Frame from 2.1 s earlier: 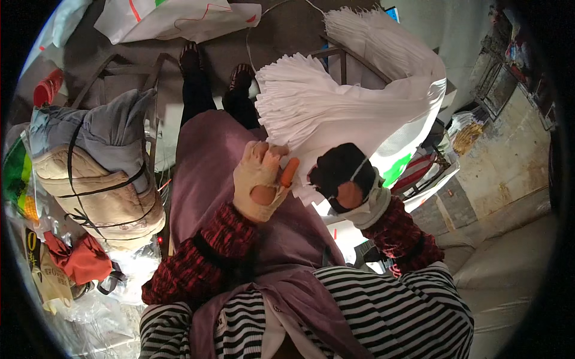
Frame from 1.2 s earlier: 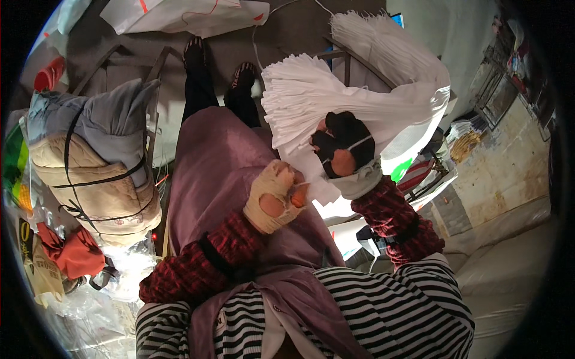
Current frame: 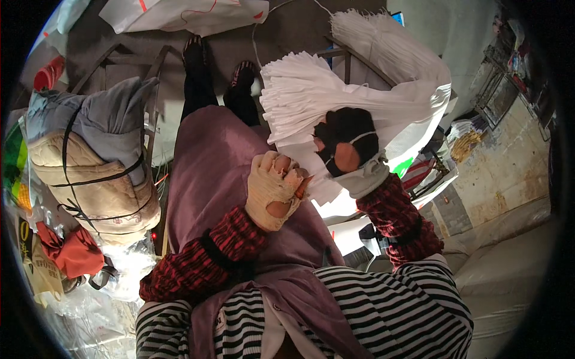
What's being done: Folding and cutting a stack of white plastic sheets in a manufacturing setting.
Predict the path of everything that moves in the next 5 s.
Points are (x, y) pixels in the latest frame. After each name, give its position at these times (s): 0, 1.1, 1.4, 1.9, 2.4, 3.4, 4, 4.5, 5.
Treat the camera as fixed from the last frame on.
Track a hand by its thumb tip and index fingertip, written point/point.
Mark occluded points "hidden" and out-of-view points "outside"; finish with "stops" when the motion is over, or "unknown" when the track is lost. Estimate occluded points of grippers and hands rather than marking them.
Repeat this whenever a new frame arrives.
stack of white plastic sheets: (373, 108) (372, 108) (363, 110) (370, 106) (363, 109) (362, 106) (364, 107) (361, 109) (364, 106)
left hand: (304, 180)/(302, 172) (297, 171)/(294, 163) (284, 161)/(273, 141) (285, 173)/(281, 156) (281, 139)/(279, 131) (283, 150)/(277, 141) (284, 171)/(282, 160) (279, 145)/(271, 132) (277, 155)/(270, 146)
right hand: (319, 141)/(320, 132) (315, 135)/(316, 128) (317, 156)/(316, 148) (309, 134)/(309, 123) (310, 159)/(309, 149) (308, 150)/(307, 138) (295, 133)/(295, 124) (289, 162)/(291, 155) (300, 139)/(301, 132)

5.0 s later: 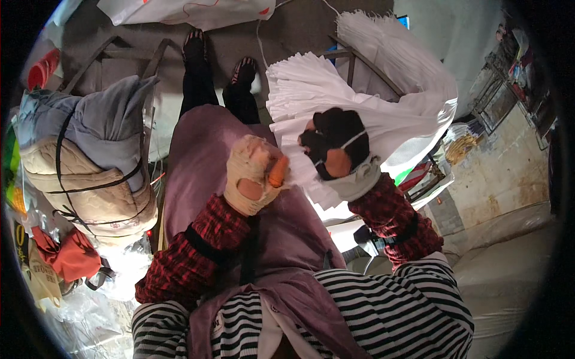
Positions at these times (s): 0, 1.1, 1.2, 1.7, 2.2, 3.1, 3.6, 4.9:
stack of white plastic sheets: (374, 117) (367, 119) (369, 117) (370, 116) (370, 117) (373, 119) (373, 120) (387, 113)
left hand: (282, 162)/(276, 154) (282, 141)/(279, 128) (277, 149)/(277, 136) (274, 147)/(270, 134) (279, 141)/(277, 126) (279, 136)/(267, 127) (276, 160)/(277, 136) (293, 159)/(292, 146)
right hand: (307, 147)/(308, 140) (293, 178)/(306, 162) (296, 163)/(304, 152) (308, 154)/(310, 140) (308, 168)/(304, 159) (306, 168)/(307, 157) (310, 168)/(310, 160) (325, 125)/(324, 111)

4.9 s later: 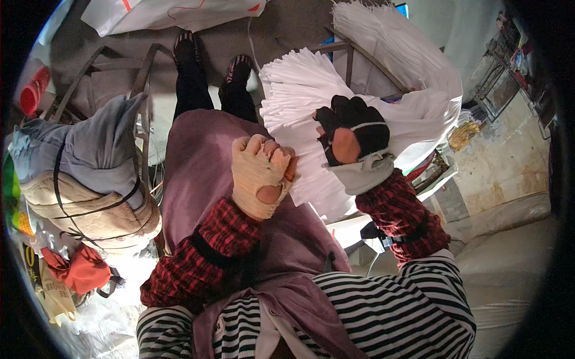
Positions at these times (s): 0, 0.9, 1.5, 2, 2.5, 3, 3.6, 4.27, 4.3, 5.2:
stack of white plastic sheets: (388, 117) (381, 117) (380, 116) (381, 117) (379, 118) (387, 118) (375, 116) (372, 114) (372, 114) (384, 118)
left hand: (291, 166)/(290, 154) (284, 163)/(281, 153) (273, 151)/(272, 136) (282, 159)/(275, 137) (278, 145)/(272, 131) (278, 164)/(273, 156) (276, 151)/(275, 131) (282, 150)/(281, 137) (284, 144)/(283, 129) (294, 156)/(290, 150)
right hand: (323, 131)/(321, 117) (318, 153)/(316, 142) (318, 149)/(318, 139) (318, 154)/(315, 140) (317, 152)/(313, 139) (312, 130)/(311, 114) (314, 159)/(310, 149) (314, 151)/(308, 141) (316, 155)/(310, 145) (317, 134)/(311, 122)

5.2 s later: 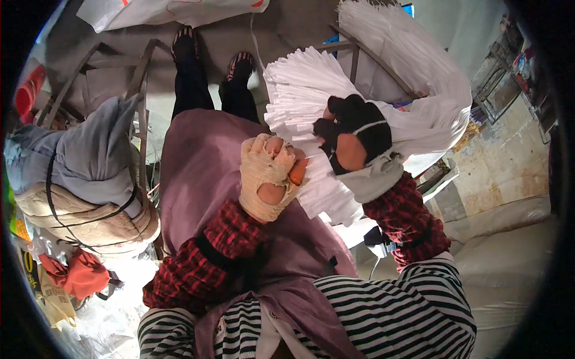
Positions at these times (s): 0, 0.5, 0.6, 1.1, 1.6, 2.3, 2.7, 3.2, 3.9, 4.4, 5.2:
stack of white plastic sheets: (395, 126) (382, 122) (381, 123) (382, 124) (401, 128) (382, 121) stops
left hand: (300, 163)/(297, 156) (303, 136)/(295, 126) (300, 134)/(294, 126) (294, 144)/(289, 133) (291, 162)/(290, 154) (282, 157)/(286, 143) (311, 145)/(304, 133) (286, 139)/(285, 129) (291, 139)/(288, 129) (277, 146)/(286, 128) (311, 134)/(293, 116)
right hand: (324, 139)/(319, 127) (321, 170)/(314, 161) (320, 169)/(315, 159) (323, 170)/(316, 157) (325, 137)/(324, 120) (322, 163)/(316, 152) (321, 166)/(317, 150) (316, 168)/(328, 157) (314, 169)/(321, 158) (312, 172)/(321, 158) (310, 174)/(318, 158)

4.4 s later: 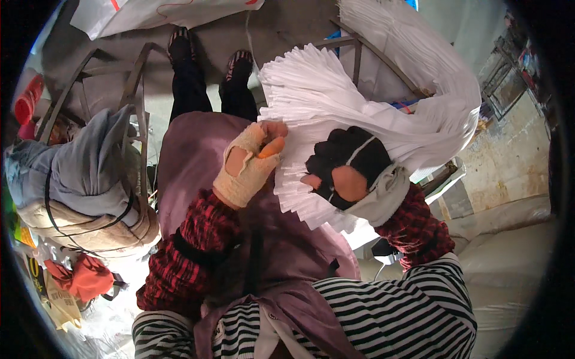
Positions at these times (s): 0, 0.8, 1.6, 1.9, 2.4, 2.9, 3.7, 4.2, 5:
stack of white plastic sheets: (386, 126) (384, 126) (388, 123) (399, 127) (385, 126) (387, 126) (384, 129) (387, 127) (389, 128)
left hand: (273, 152)/(282, 133) (308, 139)/(289, 120) (288, 147)/(280, 144) (289, 171)/(288, 165) (286, 138)/(283, 129) (304, 139)/(302, 126) (280, 152)/(273, 142) (272, 156)/(268, 142) (279, 150)/(274, 141)
right hand: (309, 180)/(319, 164) (306, 183)/(315, 165) (312, 162)/(318, 147) (326, 140)/(322, 121) (318, 168)/(310, 158) (319, 173)/(314, 164) (308, 167)/(304, 155) (314, 167)/(305, 151) (310, 161)/(306, 152)

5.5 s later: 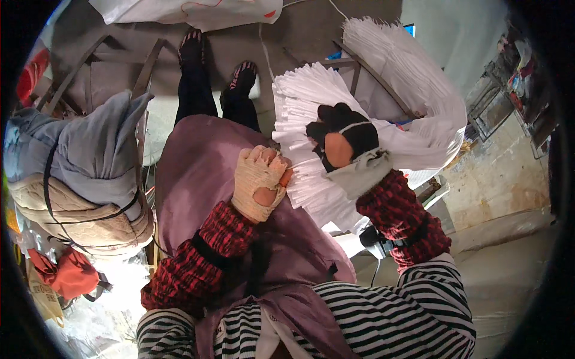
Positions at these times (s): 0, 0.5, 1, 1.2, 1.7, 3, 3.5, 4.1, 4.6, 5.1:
stack of white plastic sheets: (392, 144) (386, 142) (385, 143) (386, 143) (385, 142) (380, 144) stops
left hand: (286, 173)/(285, 166) (284, 159)/(281, 141) (282, 156)/(280, 137) (285, 152)/(281, 138) (287, 153)/(286, 134) (288, 141)/(286, 124) (276, 159)/(272, 146) (290, 174)/(287, 162) (282, 158)/(282, 146) (290, 143)/(289, 123)
right hand: (309, 134)/(314, 124) (304, 160)/(305, 151) (310, 172)/(302, 159) (311, 172)/(302, 160) (306, 172)/(306, 165) (308, 185)/(310, 179) (306, 183)/(301, 170) (310, 184)/(310, 174) (307, 175)/(309, 164) (308, 183)/(307, 171)

